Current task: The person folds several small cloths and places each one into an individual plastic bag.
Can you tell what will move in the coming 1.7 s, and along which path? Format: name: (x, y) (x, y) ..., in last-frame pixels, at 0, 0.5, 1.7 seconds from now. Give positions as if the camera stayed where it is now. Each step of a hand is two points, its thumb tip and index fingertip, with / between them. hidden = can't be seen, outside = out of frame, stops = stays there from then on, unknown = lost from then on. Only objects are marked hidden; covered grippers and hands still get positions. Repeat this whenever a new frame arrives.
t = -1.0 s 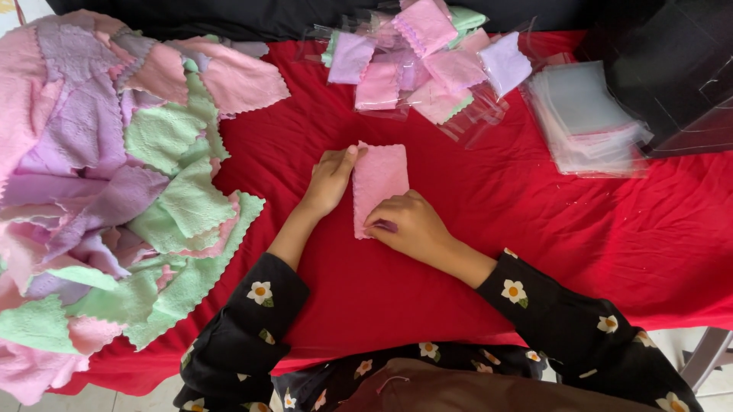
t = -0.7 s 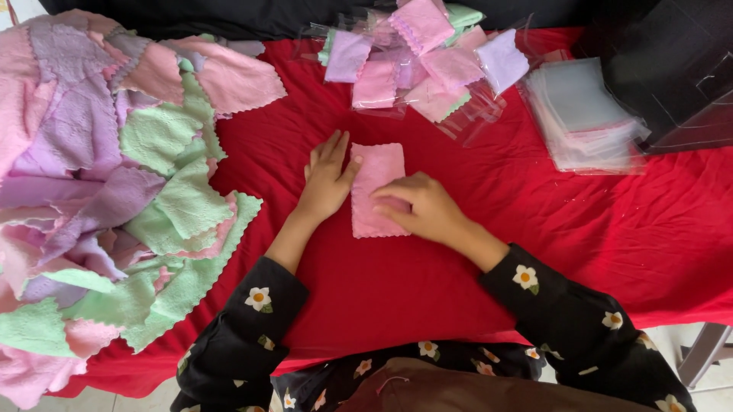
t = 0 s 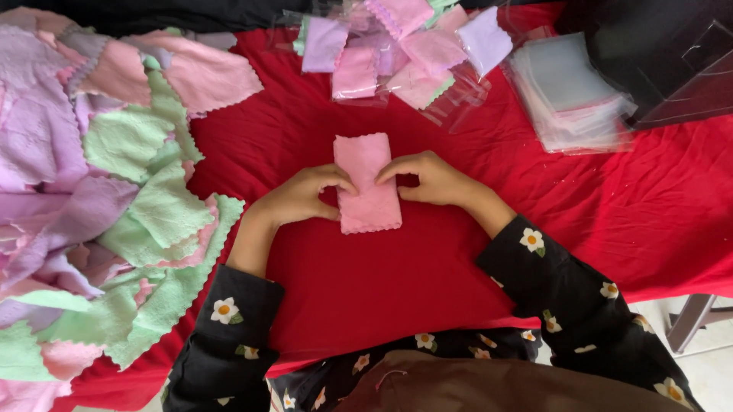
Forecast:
folded pink cloth with purple inner layer: (366, 183) (363, 164) (379, 182)
left hand: (340, 215)/(355, 196) (356, 190)/(350, 162) (360, 171)/(373, 154)
right hand: (399, 191)/(375, 185) (376, 178)/(381, 179) (383, 161)/(382, 155)

